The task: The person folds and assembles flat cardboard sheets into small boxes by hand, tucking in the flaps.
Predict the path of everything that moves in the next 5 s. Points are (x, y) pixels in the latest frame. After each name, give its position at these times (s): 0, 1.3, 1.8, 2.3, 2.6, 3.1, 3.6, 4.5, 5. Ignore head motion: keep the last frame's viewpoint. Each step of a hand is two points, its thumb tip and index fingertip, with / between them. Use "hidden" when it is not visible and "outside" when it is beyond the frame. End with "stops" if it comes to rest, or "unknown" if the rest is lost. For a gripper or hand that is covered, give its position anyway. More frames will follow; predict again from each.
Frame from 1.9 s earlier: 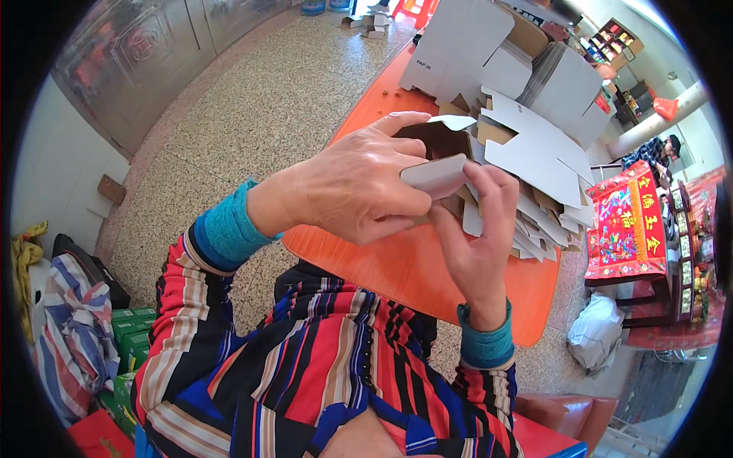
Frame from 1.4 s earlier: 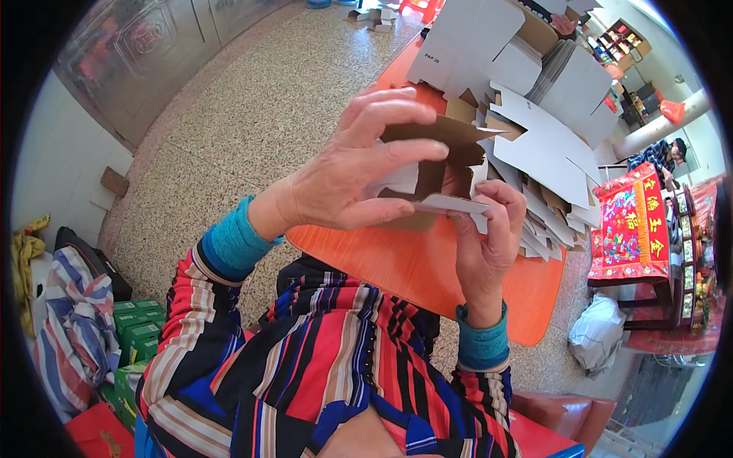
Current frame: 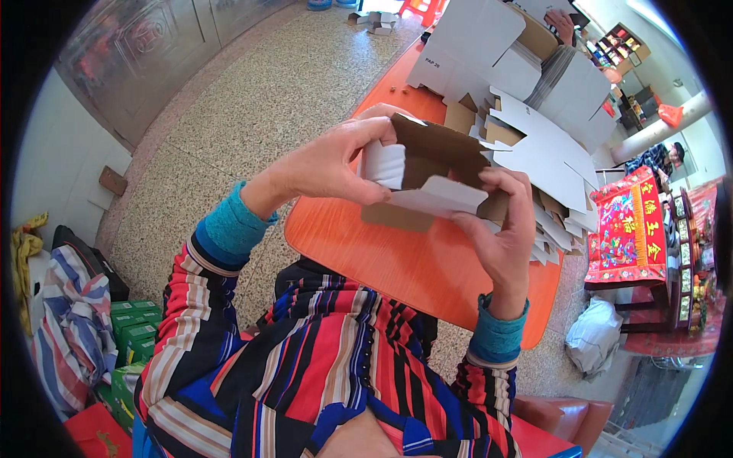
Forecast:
small white cardboard box: (429, 179) (425, 189) (426, 185) (426, 189) (427, 190) (424, 195) (429, 199) (434, 203) (428, 212)
left hand: (375, 192)/(400, 155) (394, 183)/(400, 152) (406, 184)/(393, 150) (412, 199)/(402, 164) (409, 196)/(404, 153) (405, 197)/(413, 158) (407, 195)/(417, 139) (408, 187)/(423, 135) (397, 219)/(399, 183)
right hand: (458, 214)/(479, 182) (454, 231)/(458, 244) (455, 222)/(453, 225) (470, 212)/(471, 187) (462, 205)/(473, 169) (462, 202)/(452, 184) (470, 226)/(463, 214) (471, 216)/(472, 203) (451, 218)/(465, 171)

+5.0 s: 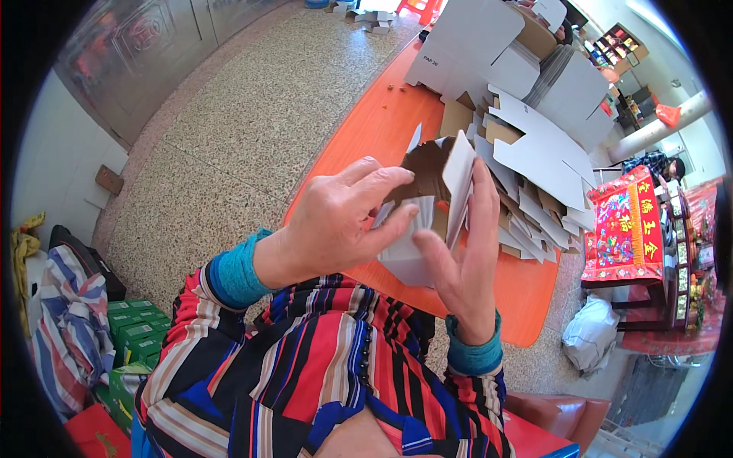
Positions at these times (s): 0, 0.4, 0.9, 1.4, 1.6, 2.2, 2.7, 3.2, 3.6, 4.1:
small white cardboard box: (426, 212) (428, 193) (414, 191) (412, 200) (410, 202) (402, 210) (406, 207) (416, 218) (418, 214) (421, 211)
left hand: (395, 219)/(397, 183) (401, 187)/(409, 144) (388, 184)/(401, 144) (393, 187)/(409, 160) (400, 178)/(417, 156) (396, 177)/(415, 153) (398, 187)/(414, 173) (430, 200)/(447, 168) (404, 229)/(437, 174) (404, 232)/(435, 172)
right hand: (449, 217)/(463, 171) (479, 194)/(475, 166) (462, 187)/(452, 168) (441, 201)/(436, 175) (439, 201)/(434, 168) (432, 226)/(420, 179) (403, 249)/(427, 197) (396, 240)/(423, 202) (401, 242)/(427, 207) (410, 242)/(446, 205)

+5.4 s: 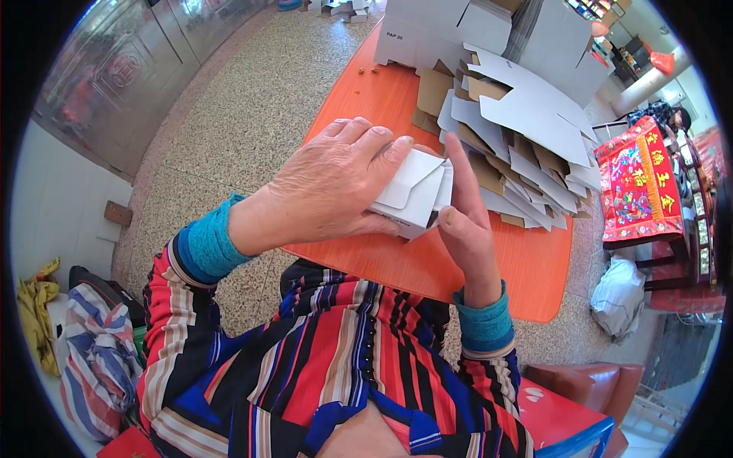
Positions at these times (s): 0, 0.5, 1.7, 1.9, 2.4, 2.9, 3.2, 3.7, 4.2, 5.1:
small white cardboard box: (401, 185) (398, 187) (390, 174) (391, 166) (359, 169) (372, 176) (392, 161) (413, 195) (393, 162) (366, 143)
left hand: (400, 214)/(406, 139) (396, 220)/(405, 145) (396, 209)/(401, 136) (388, 201)/(396, 123) (300, 107)/(322, 116) (345, 145)/(362, 150) (308, 176)/(320, 146) (331, 179)/(322, 134) (375, 232)/(336, 171) (339, 195)/(309, 130)
right hand: (437, 215)/(438, 143) (434, 218)/(436, 147) (422, 198)/(439, 141) (450, 192)/(457, 136) (442, 177)/(449, 128) (375, 161)/(389, 129) (400, 171)/(409, 144) (452, 228)/(457, 209) (390, 184)/(394, 156) (398, 152)/(410, 151)

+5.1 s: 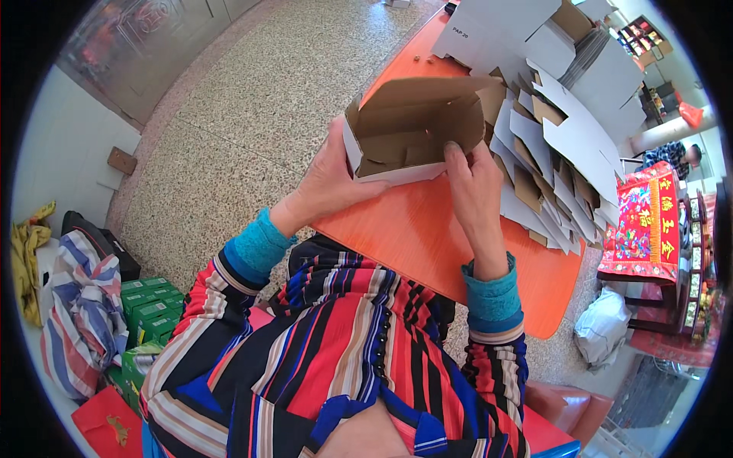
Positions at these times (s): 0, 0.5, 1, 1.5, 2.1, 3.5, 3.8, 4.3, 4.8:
small white cardboard box: (418, 135) (425, 147) (433, 138) (436, 137) (432, 140) (392, 113) (396, 105) (397, 120) (406, 125)
left hand: (380, 182)/(362, 108) (388, 187)/(388, 120) (404, 191)/(395, 118) (398, 187)/(389, 117) (397, 185)/(390, 114) (354, 134)/(362, 113) (362, 150)/(371, 118) (350, 162)/(373, 131) (378, 189)/(384, 167)

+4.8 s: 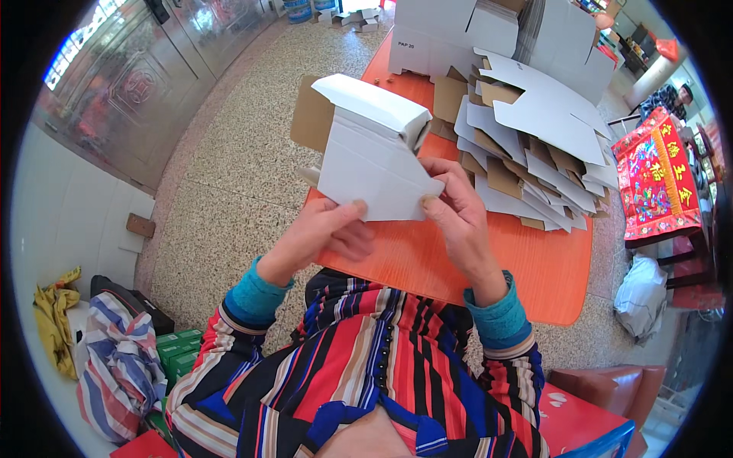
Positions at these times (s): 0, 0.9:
small white cardboard box: (369, 149) (339, 168)
left hand: (357, 213)/(365, 192) (326, 213)/(347, 157)

